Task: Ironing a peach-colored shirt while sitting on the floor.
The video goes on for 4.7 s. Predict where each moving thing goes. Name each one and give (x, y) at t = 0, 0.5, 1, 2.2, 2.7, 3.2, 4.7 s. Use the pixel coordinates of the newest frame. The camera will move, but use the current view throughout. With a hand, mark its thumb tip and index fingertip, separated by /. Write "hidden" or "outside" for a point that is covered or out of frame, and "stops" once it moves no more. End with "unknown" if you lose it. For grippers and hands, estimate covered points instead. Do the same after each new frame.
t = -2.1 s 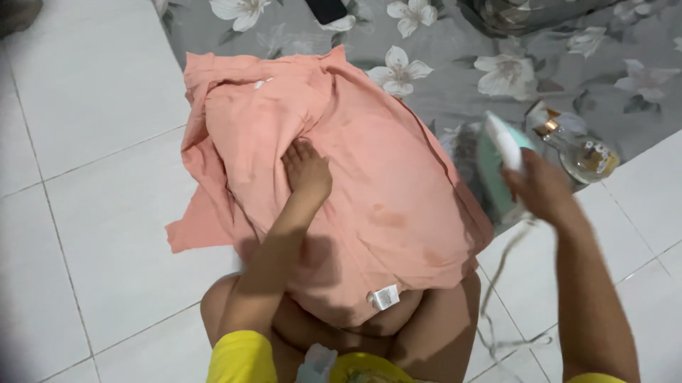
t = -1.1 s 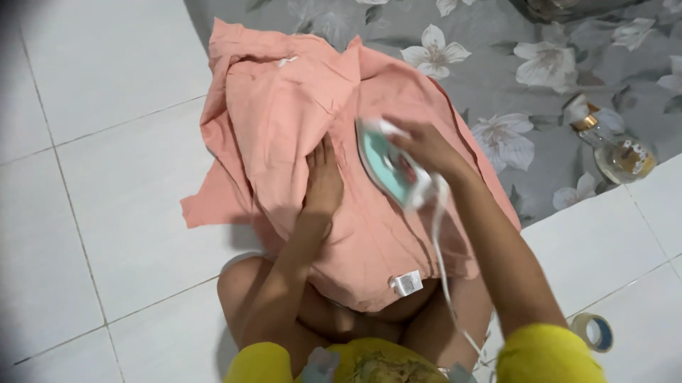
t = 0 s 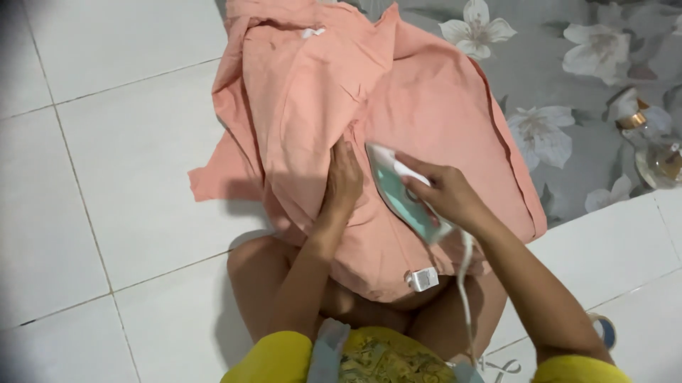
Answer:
teal and white clothes iron: (407, 194) (397, 167) (391, 168) (401, 117) (485, 221) (414, 99) (444, 239)
left hand: (348, 147)/(337, 127) (337, 148)/(334, 132) (340, 148)/(336, 127) (359, 151)/(361, 136) (359, 153)/(361, 140) (355, 150)/(356, 133) (331, 146)/(328, 135)
right hand: (405, 178)/(395, 151) (391, 145)/(385, 121) (390, 157)/(382, 127) (398, 77)/(395, 63) (496, 197)/(490, 176) (413, 63)/(413, 49) (435, 213)/(419, 197)

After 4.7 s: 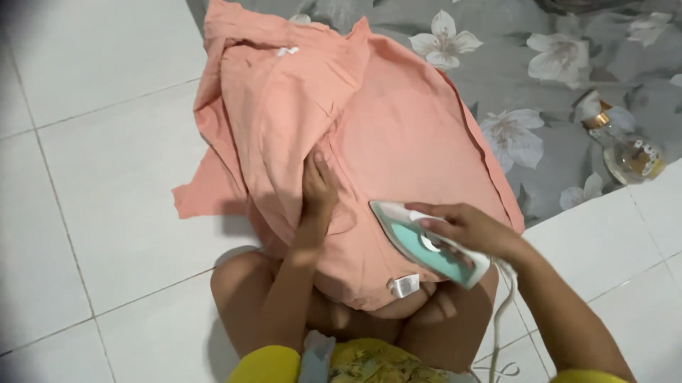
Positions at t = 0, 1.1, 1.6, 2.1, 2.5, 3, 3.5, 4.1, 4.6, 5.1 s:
teal and white clothes iron: (429, 243) (386, 187) (401, 194) (458, 207) (411, 115) (501, 231) (442, 132) (423, 238) (407, 208) (421, 170)
left hand: (318, 154)/(316, 143) (331, 162)/(331, 140) (347, 165)/(351, 148) (364, 181)/(365, 168) (362, 178)/(365, 166) (347, 164)/(351, 149) (345, 168)/(349, 148) (333, 168)/(333, 144) (337, 169)/(339, 149) (352, 178)/(357, 170)
right hand: (420, 216)/(405, 201) (378, 169)/(371, 147) (394, 168)/(384, 153) (456, 181)/(449, 161) (411, 73)/(403, 53) (509, 200)/(497, 185) (446, 94)/(438, 84) (418, 216)/(406, 196) (397, 185)/(389, 166) (421, 144)/(419, 124)

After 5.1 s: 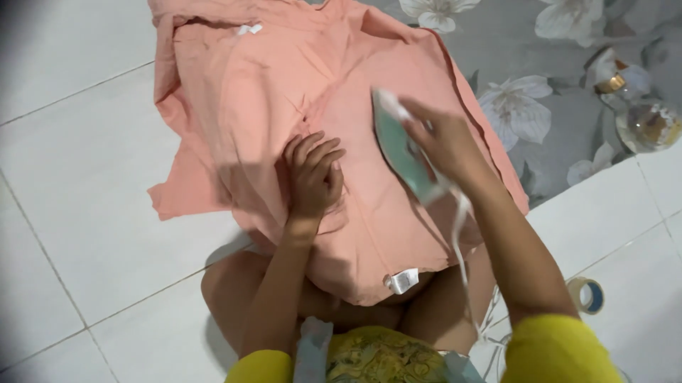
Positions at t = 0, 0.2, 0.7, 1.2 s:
teal and white clothes iron: (408, 146) (390, 82) (434, 205) (367, 116)
left hand: (336, 159)/(341, 151) (340, 155)/(346, 145) (339, 148)/(313, 115) (329, 144)/(311, 115)
right hand: (407, 118)/(404, 96) (385, 43)/(382, 29) (424, 178)/(411, 159) (353, 73)/(349, 61)

